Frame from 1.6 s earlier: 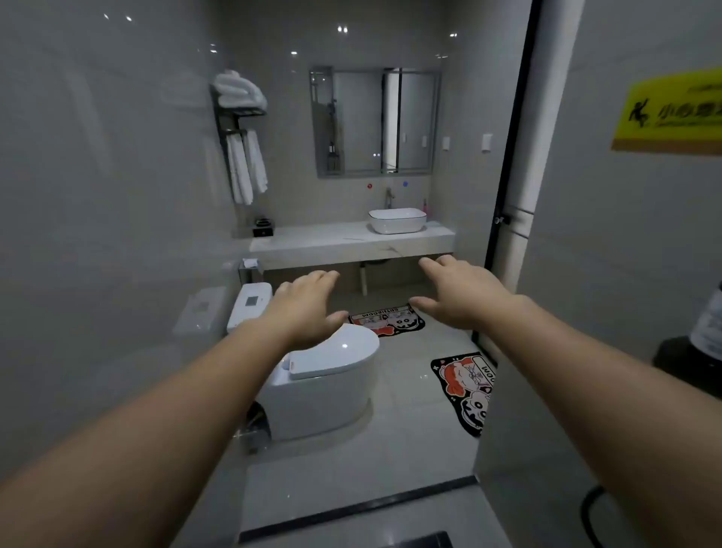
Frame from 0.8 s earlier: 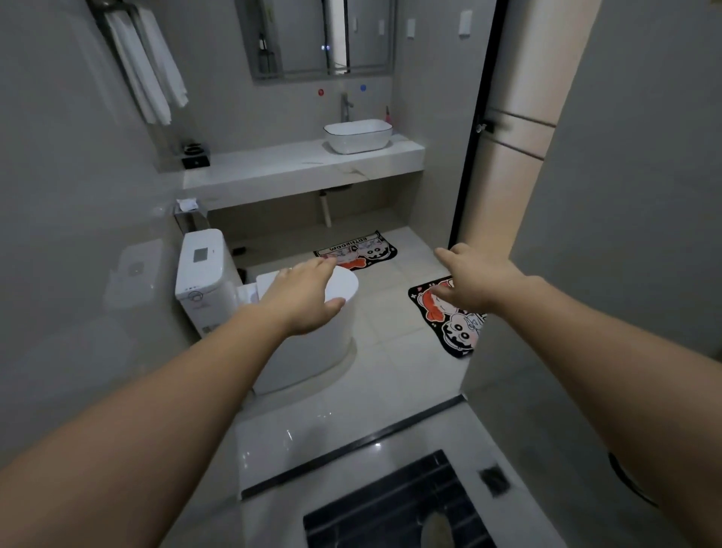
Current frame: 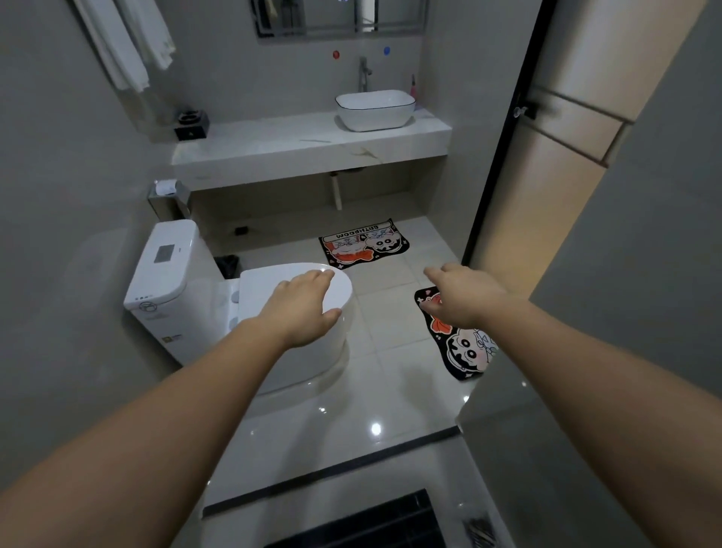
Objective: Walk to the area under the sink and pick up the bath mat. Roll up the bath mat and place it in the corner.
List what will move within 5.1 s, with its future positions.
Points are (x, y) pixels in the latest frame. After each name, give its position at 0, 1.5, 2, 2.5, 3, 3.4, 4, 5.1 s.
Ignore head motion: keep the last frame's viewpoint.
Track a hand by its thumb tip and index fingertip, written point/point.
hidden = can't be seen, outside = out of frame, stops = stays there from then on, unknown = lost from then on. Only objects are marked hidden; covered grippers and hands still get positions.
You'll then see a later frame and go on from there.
left hand: (341, 305)/(331, 266) (371, 192)/(367, 175) (379, 173)/(374, 158) (362, 160)/(359, 151) (361, 152)/(357, 144) (365, 144)/(360, 138) (360, 139)/(355, 135) (360, 171)/(363, 170)
right hand: (421, 298)/(429, 273) (416, 188)/(420, 178) (417, 167)/(419, 161) (396, 152)/(399, 148) (395, 144)/(398, 143) (399, 136)/(399, 133) (392, 133)/(391, 133) (389, 169)/(390, 170)

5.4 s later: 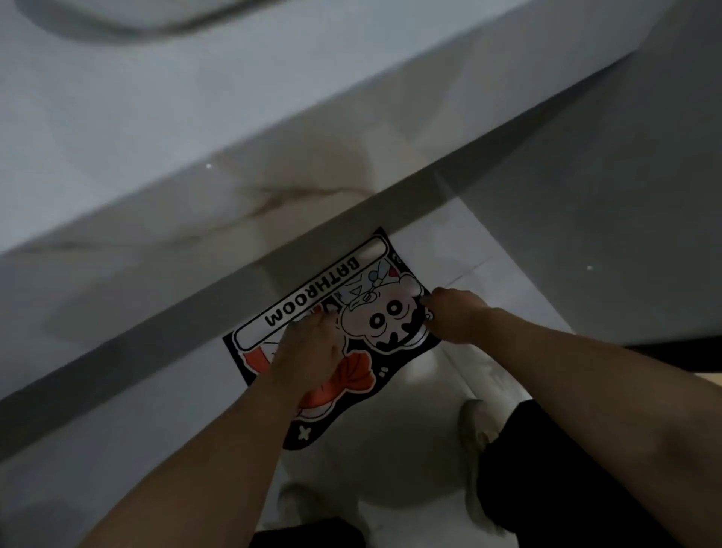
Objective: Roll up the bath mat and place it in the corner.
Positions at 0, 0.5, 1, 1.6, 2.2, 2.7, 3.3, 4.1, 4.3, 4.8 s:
black cartoon bath mat: (336, 328) (336, 328) (344, 336) (360, 326) (380, 325) (375, 330) (374, 323) (371, 325) (372, 322) (372, 319)
left hand: (337, 341)/(334, 306) (352, 326)/(351, 300) (350, 319)/(353, 294) (367, 294)/(369, 264) (367, 303)/(355, 292) (352, 282)/(346, 279) (333, 291)/(339, 281) (349, 283)/(349, 270) stops
right hand: (422, 318)/(421, 300) (413, 313)/(411, 293) (416, 302)/(420, 298) (404, 291)/(391, 277) (389, 287)/(389, 267) (385, 277)/(383, 254) (398, 266)/(373, 251) (384, 274)/(384, 258) (389, 273)/(393, 264) (376, 281)/(378, 265)

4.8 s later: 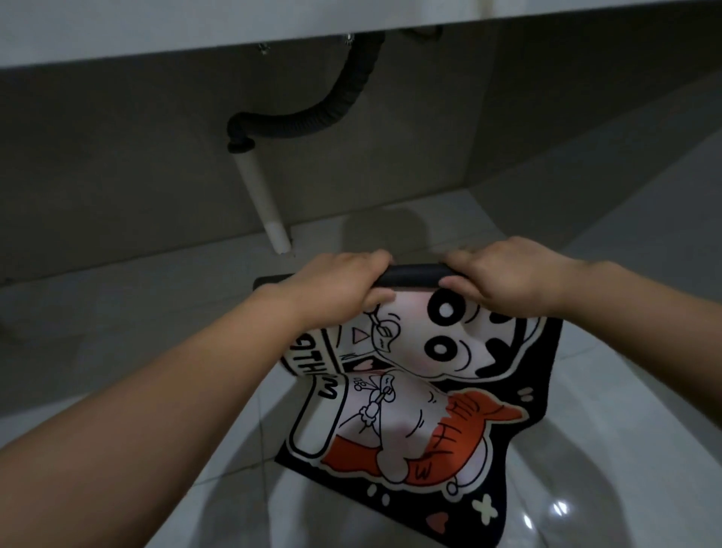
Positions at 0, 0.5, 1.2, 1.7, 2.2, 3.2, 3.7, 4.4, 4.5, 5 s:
black cartoon bath mat: (408, 373) (405, 363) (400, 362) (403, 355) (406, 342) (385, 323) (379, 316) (381, 307) (380, 305) (387, 292)
left hand: (397, 283)/(392, 267) (378, 280)/(376, 272) (381, 295)/(376, 278) (379, 290)/(369, 275) (368, 294)/(376, 280) (380, 305)/(370, 280) (374, 277)/(369, 266) (366, 278)/(365, 263) (369, 279)/(366, 263) (367, 293)/(367, 274)
right hand: (435, 278)/(440, 266) (424, 287)/(424, 259) (429, 290)/(428, 280) (408, 283)/(412, 267) (413, 301)/(418, 273) (412, 288)/(410, 273) (406, 313)/(400, 278) (408, 312)/(400, 283) (409, 308)/(402, 286) (406, 291)/(399, 261)

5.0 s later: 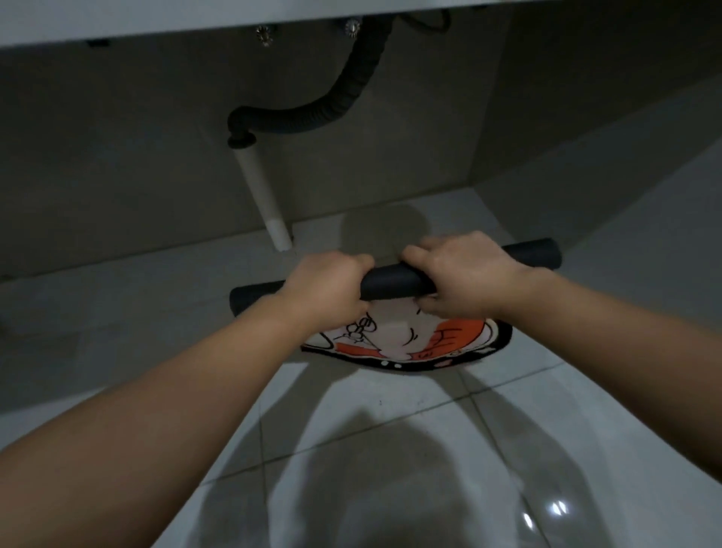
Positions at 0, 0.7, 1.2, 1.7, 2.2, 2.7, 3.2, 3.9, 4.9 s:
black cartoon bath mat: (393, 294) (395, 297) (399, 300) (393, 292) (391, 298) (389, 299) (393, 299) (398, 298) (460, 313)
left hand: (371, 295)/(371, 275) (369, 303)/(369, 283) (387, 318)/(385, 263) (377, 293)/(378, 266) (373, 298)/(381, 271) (384, 316)/(376, 291) (390, 327)/(386, 289) (396, 325)/(391, 286) (462, 341)/(453, 300)
right hand: (412, 293)/(404, 261) (404, 300)/(398, 270) (413, 291)/(408, 272) (427, 311)/(421, 289) (421, 323)/(416, 294) (420, 309)/(415, 277) (421, 305)/(419, 274) (441, 299)/(434, 280) (499, 302)/(489, 269)

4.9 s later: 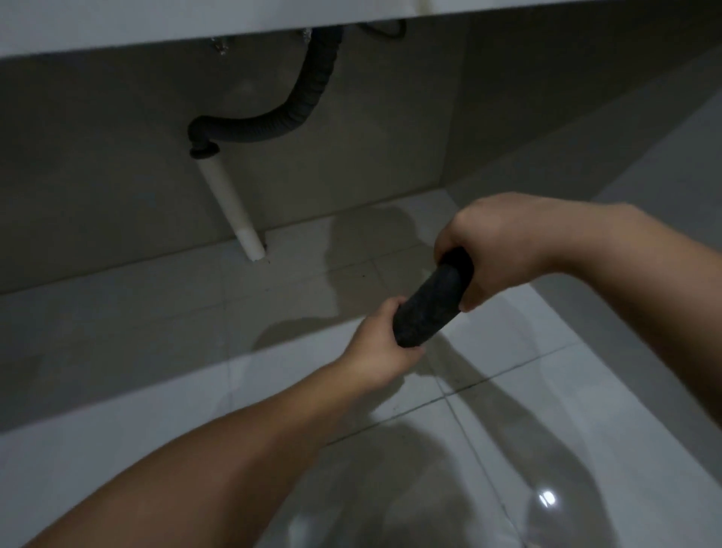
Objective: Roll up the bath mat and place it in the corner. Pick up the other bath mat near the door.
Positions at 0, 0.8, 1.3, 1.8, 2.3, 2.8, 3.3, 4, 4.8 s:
black cartoon bath mat: (420, 319) (414, 352) (423, 352) (461, 326) (512, 241) (512, 244) stops
left hand: (425, 346)/(416, 305) (446, 372)/(423, 340) (446, 359)/(426, 311) (458, 350)/(463, 322) (504, 242)/(512, 264) (514, 257)/(514, 261) (517, 277)/(515, 276) (522, 292)/(508, 297) (656, 426)/(673, 426)
right hand: (452, 308)/(442, 275) (346, 271)/(354, 263) (368, 305)/(364, 243) (494, 319)/(469, 296) (557, 243)/(566, 232) (554, 289)/(554, 273) (542, 292)/(542, 285) (547, 323)/(547, 310) outside

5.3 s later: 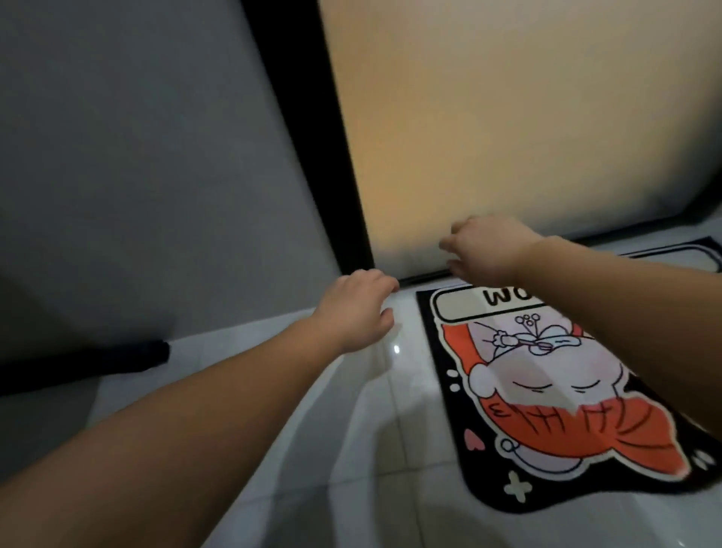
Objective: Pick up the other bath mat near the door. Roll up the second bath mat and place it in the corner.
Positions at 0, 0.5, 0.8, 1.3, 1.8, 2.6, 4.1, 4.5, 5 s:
black cartoon bath mat: (604, 379) (604, 379) (604, 379) (604, 379) (587, 375) (649, 356) (691, 374) (690, 366) (703, 346)
left hand: (389, 306)/(392, 284) (595, 260)/(593, 213) (700, 299)/outside outside (673, 323)/(697, 279) outside outside outside outside
right hand: (440, 259)/(443, 250) (659, 246)/(665, 192) outside outside outside outside outside outside outside

